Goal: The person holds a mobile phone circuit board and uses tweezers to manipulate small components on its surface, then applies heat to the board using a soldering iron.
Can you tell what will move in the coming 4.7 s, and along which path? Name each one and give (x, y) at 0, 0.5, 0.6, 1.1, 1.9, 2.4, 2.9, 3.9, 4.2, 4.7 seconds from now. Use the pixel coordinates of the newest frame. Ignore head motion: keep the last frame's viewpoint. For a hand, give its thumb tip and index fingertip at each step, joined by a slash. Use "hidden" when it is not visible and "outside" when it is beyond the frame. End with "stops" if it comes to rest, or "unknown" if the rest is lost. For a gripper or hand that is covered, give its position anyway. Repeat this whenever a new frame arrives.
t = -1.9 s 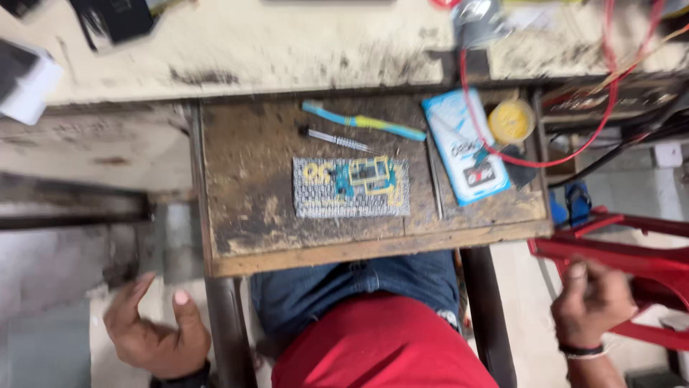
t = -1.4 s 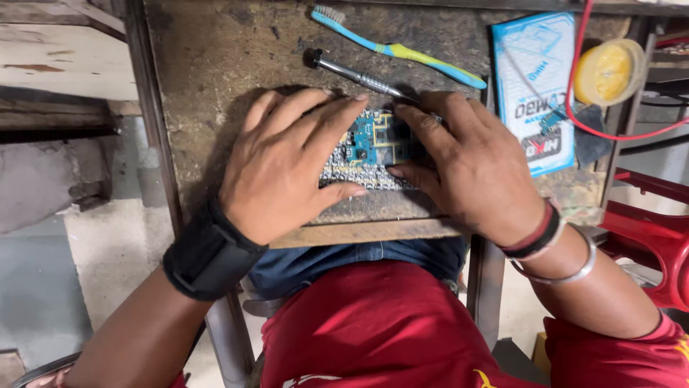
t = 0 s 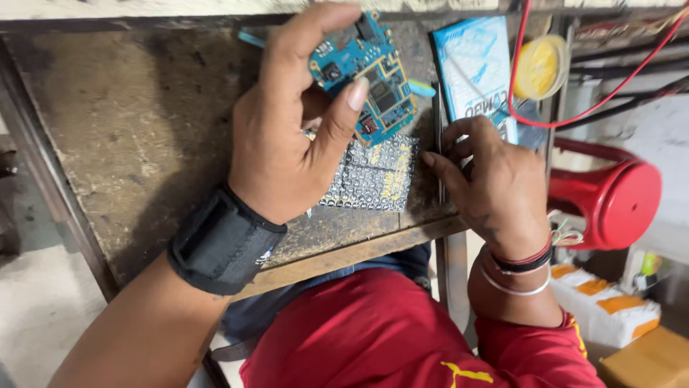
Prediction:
blue phone circuit board: (366, 81) (369, 88) (368, 89) (361, 87) (351, 87) (338, 79) (325, 69) (319, 74) (313, 76) (317, 70)
long metal tweezers: (439, 145) (481, 189) (475, 186) (504, 174) (489, 87) (457, 96) (424, 109) (406, 120) (400, 120) (398, 116)
left hand: (347, 92)/(330, 32) (365, 130)/(322, 37) (359, 131)/(322, 36) (347, 122)/(313, 35) (332, 100)/(296, 22) (333, 86)/outside (327, 84)/outside (335, 85)/(295, 5) (333, 90)/(286, 10) (342, 84)/(298, 4)
right hand: (425, 159)/(452, 143) (466, 183)/(500, 146) (450, 188)/(482, 149) (456, 180)/(472, 177) (453, 74)/(464, 43) (441, 69)/(431, 48) (382, 73)/(397, 64) (375, 79)/(388, 71) (372, 78)/(386, 69) (375, 72)/(386, 64)

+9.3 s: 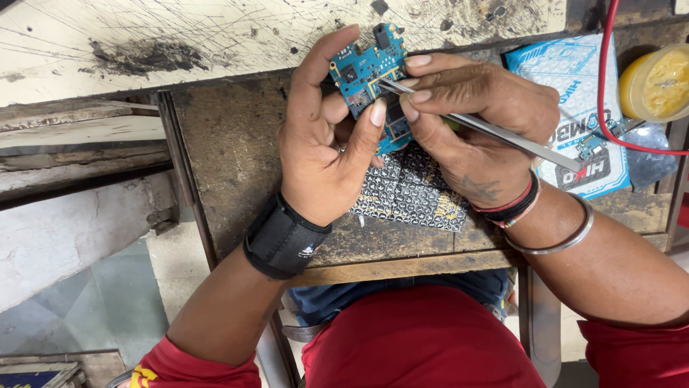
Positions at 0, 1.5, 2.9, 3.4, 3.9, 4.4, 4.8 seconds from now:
long metal tweezers: (479, 124) (468, 133) (477, 121) (479, 122) (477, 129) (465, 131) (456, 137)
left hand: (384, 108)/(343, 45) (380, 106)/(340, 34) (379, 103)/(333, 40) (375, 108)/(337, 45) (378, 107)/(334, 42) (376, 98)/(329, 32) (375, 103)/(325, 35)
right hand: (406, 103)/(419, 94) (399, 106)/(408, 97) (403, 97)/(422, 91) (403, 92)/(423, 89) (403, 101)/(419, 93) (394, 104)/(406, 101) (391, 101)/(401, 95)

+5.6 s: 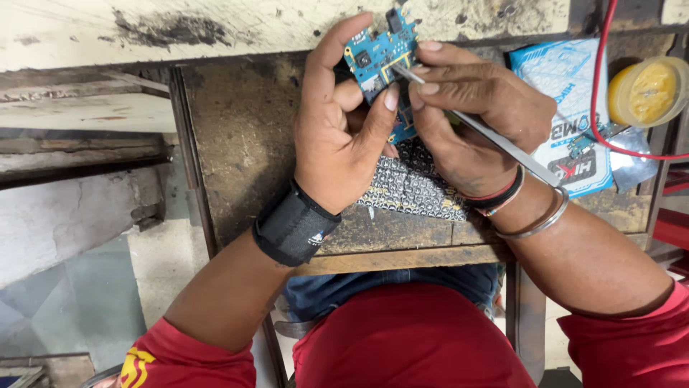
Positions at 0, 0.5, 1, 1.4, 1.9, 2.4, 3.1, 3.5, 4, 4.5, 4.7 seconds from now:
long metal tweezers: (476, 125) (480, 119) (495, 115) (498, 114) (500, 114) (488, 120) (465, 130) (455, 134) (491, 123) (536, 96) (529, 99)
left hand: (396, 93)/(353, 18) (396, 89)/(354, 23) (396, 90)/(359, 28) (398, 92)/(364, 28) (398, 90)/(363, 26) (395, 89)/(355, 25) (394, 84)/(347, 16) (393, 86)/(342, 14) (395, 90)/(343, 16) (394, 87)/(352, 20) (396, 87)/(352, 22)
right hand: (411, 83)/(425, 83) (414, 88)/(427, 83) (420, 75)/(435, 72) (420, 74)/(434, 71) (420, 76)/(433, 70) (414, 81)/(428, 77) (401, 82)/(415, 80) (398, 93)/(404, 85) (421, 73)/(444, 60) (458, 64)/(495, 51) (445, 69)/(475, 63)

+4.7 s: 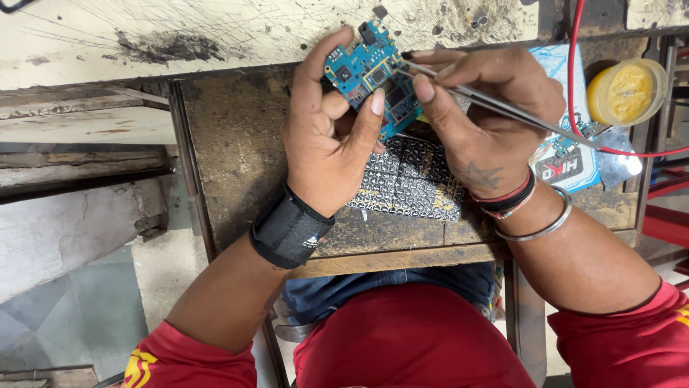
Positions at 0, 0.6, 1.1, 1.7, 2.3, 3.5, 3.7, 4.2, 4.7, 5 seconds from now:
long metal tweezers: (498, 105) (479, 109) (481, 111) (461, 138) (446, 150) (471, 147) (467, 144) (466, 145) (462, 146) (468, 143)
left hand: (381, 98)/(337, 41) (380, 98)/(347, 48) (387, 98)/(353, 48) (389, 111)/(354, 53) (394, 113)/(361, 62) (387, 109)/(359, 55) (390, 108)/(355, 58) (390, 109)/(363, 64) stops
right hand: (422, 80)/(448, 74) (409, 85)/(432, 82) (415, 80)/(438, 80) (407, 104)/(405, 88) (397, 85)/(414, 99) (403, 89)/(422, 102) (402, 92)/(424, 104) (403, 89)/(424, 101) (403, 89)/(421, 102) (407, 85)/(424, 97)

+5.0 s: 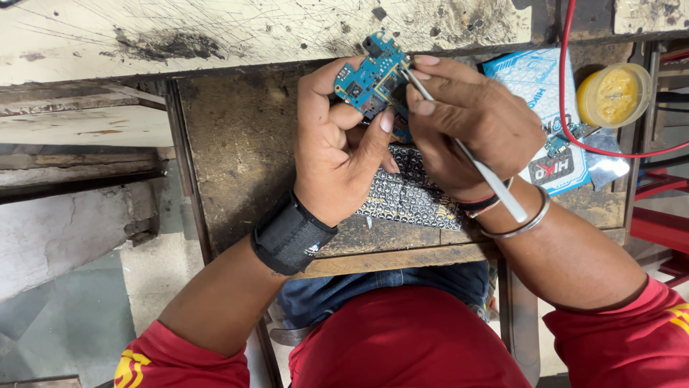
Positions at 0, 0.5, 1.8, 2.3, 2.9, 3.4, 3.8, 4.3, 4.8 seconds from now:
right hand: (404, 91)/(421, 103) (407, 95)/(427, 106) (392, 93)/(408, 100) (401, 96)/(419, 108) (397, 98)/(416, 107) (395, 98)/(415, 105) (395, 101)/(415, 104) (393, 100)/(412, 104) (403, 103)/(420, 105)

